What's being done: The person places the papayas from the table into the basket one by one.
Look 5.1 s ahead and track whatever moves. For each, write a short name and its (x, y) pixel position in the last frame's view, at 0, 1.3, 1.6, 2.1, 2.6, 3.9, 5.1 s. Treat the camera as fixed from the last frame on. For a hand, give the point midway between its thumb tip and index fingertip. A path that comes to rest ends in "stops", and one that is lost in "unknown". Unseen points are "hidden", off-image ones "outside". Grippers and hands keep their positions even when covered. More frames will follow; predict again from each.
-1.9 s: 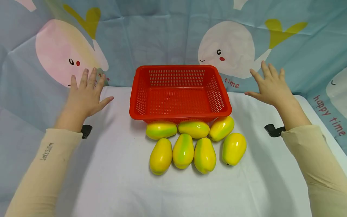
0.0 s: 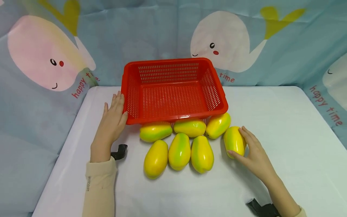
yellow-green papaya: (235, 142) (244, 138) (244, 137) (247, 136) (248, 134) (243, 121) (228, 106)
right hand: (232, 140) (243, 136) (243, 135) (246, 134) (248, 132) (241, 119) (225, 104)

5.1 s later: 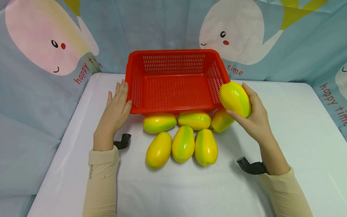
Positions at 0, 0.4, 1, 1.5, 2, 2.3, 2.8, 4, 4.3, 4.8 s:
yellow-green papaya: (235, 100) (232, 96) (223, 90) (217, 85) (212, 83) (209, 82) (200, 85) (195, 93) (198, 93) (203, 94)
right hand: (233, 98) (229, 93) (221, 88) (215, 82) (209, 79) (205, 79) (195, 84) (192, 92) (192, 91) (197, 87)

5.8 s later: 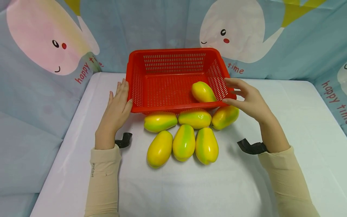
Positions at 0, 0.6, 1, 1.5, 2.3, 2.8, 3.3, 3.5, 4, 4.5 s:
yellow-green papaya: (225, 117) (225, 117) (225, 117) (225, 117) (230, 119) (232, 119) (233, 119) (234, 118) (238, 115) (244, 112)
right hand: (222, 89) (243, 102) (245, 111) (238, 116) (232, 115) (232, 116) (234, 115) (235, 115) (239, 112) (247, 109)

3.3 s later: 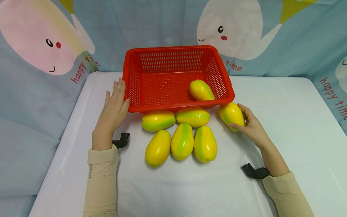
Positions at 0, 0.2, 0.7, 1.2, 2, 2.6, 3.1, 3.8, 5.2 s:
yellow-green papaya: (232, 117) (232, 116) (236, 113) (243, 110) (248, 107) (249, 105) (248, 103) (235, 94) (202, 85)
right hand: (232, 113) (233, 113) (238, 110) (245, 107) (251, 104) (252, 104) (251, 101) (237, 93) (203, 83)

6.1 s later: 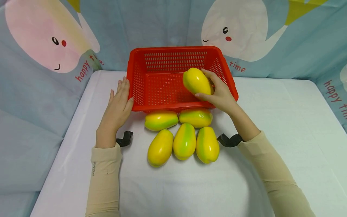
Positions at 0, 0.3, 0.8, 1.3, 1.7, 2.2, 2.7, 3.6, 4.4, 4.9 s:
yellow-green papaya: (197, 83) (191, 85) (189, 89) (185, 92) (186, 93) (186, 93) (188, 96) stops
right hand: (196, 81) (188, 84) (184, 88) (181, 91) (182, 92) (182, 92) (183, 92) (186, 88) (209, 104) (221, 121)

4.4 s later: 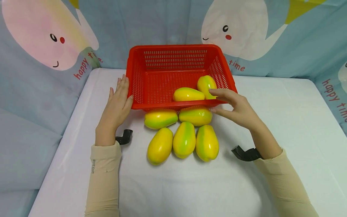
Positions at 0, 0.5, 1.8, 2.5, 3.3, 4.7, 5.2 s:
yellow-green papaya: (207, 143) (207, 143) (207, 143) (215, 141) (215, 138) (217, 137) (219, 137)
right hand: (209, 103) (221, 119) (212, 138) (210, 140) (209, 140) (211, 139) (213, 138)

